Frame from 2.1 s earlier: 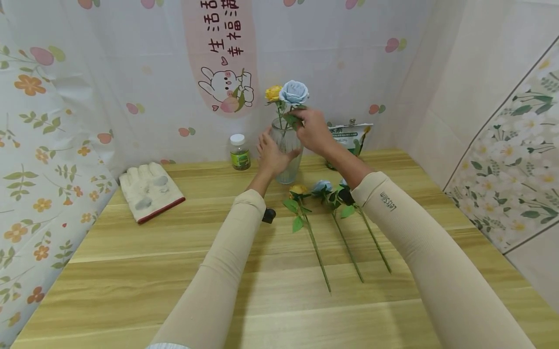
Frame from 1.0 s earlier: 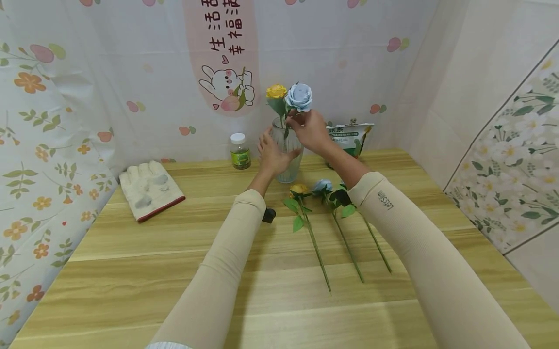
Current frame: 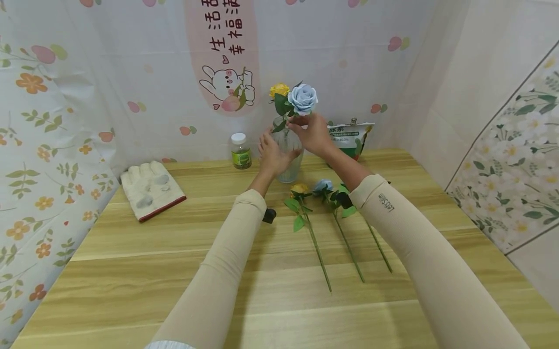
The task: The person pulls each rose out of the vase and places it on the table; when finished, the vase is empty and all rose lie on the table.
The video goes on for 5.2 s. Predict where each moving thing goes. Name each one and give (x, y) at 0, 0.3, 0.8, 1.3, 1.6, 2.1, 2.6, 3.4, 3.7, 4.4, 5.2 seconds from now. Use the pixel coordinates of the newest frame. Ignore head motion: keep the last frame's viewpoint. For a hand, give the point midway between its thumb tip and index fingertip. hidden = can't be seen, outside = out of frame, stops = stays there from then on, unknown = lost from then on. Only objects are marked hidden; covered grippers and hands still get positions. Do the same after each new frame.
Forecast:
light blue rose: (300, 107) (304, 103) (295, 99) (302, 105) (306, 108) (313, 93) (321, 99) (297, 191) (289, 202) (280, 207) (278, 221)
right hand: (291, 123) (294, 121) (293, 120) (293, 122) (295, 114) (302, 109) (309, 134) (306, 205) (294, 216) (282, 217) (284, 228)

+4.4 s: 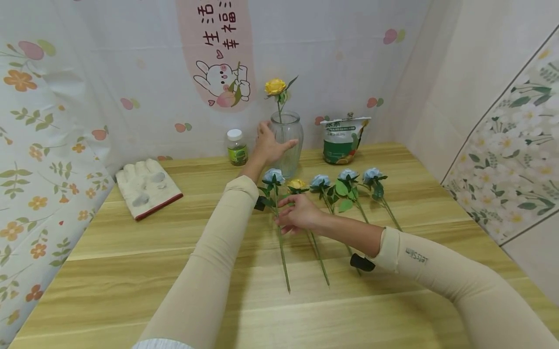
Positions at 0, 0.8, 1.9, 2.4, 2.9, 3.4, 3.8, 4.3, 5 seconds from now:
light blue rose: (277, 204) (275, 217) (265, 226) stops
yellow rose: (279, 98) (279, 98) (279, 98) (279, 98) (279, 98) (279, 98) (279, 98) (273, 98) (267, 104)
right hand: (279, 214) (281, 224) (280, 158) (271, 124) (279, 114) (276, 114) (272, 122) (279, 114) (274, 121)

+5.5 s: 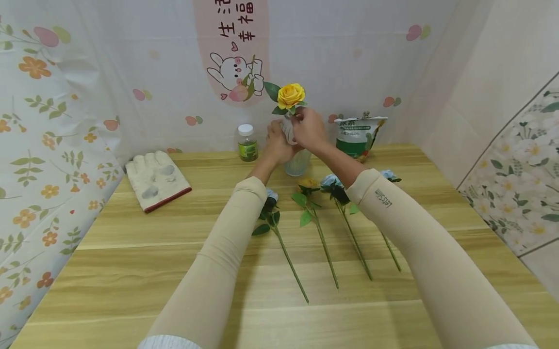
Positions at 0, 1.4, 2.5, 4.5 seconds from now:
yellow rose: (290, 103) (300, 96) (316, 96) (362, 123)
right hand: (292, 113) (297, 117) (305, 112) (333, 119)

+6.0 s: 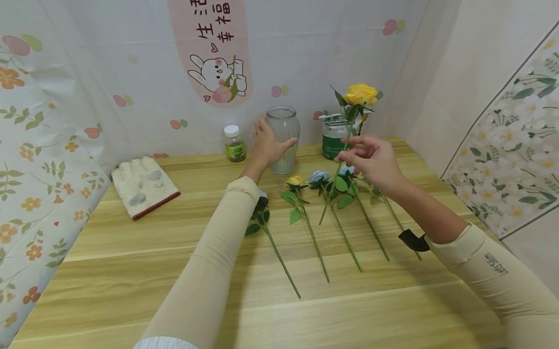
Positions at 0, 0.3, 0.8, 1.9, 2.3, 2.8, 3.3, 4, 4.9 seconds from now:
yellow rose: (353, 118) (344, 134) (345, 150) (378, 168) (384, 171) (398, 170) (400, 173) (401, 178) (398, 181)
right hand: (343, 149) (341, 158) (347, 172) (389, 175) (397, 175) (405, 175) (410, 177) (412, 183) unknown

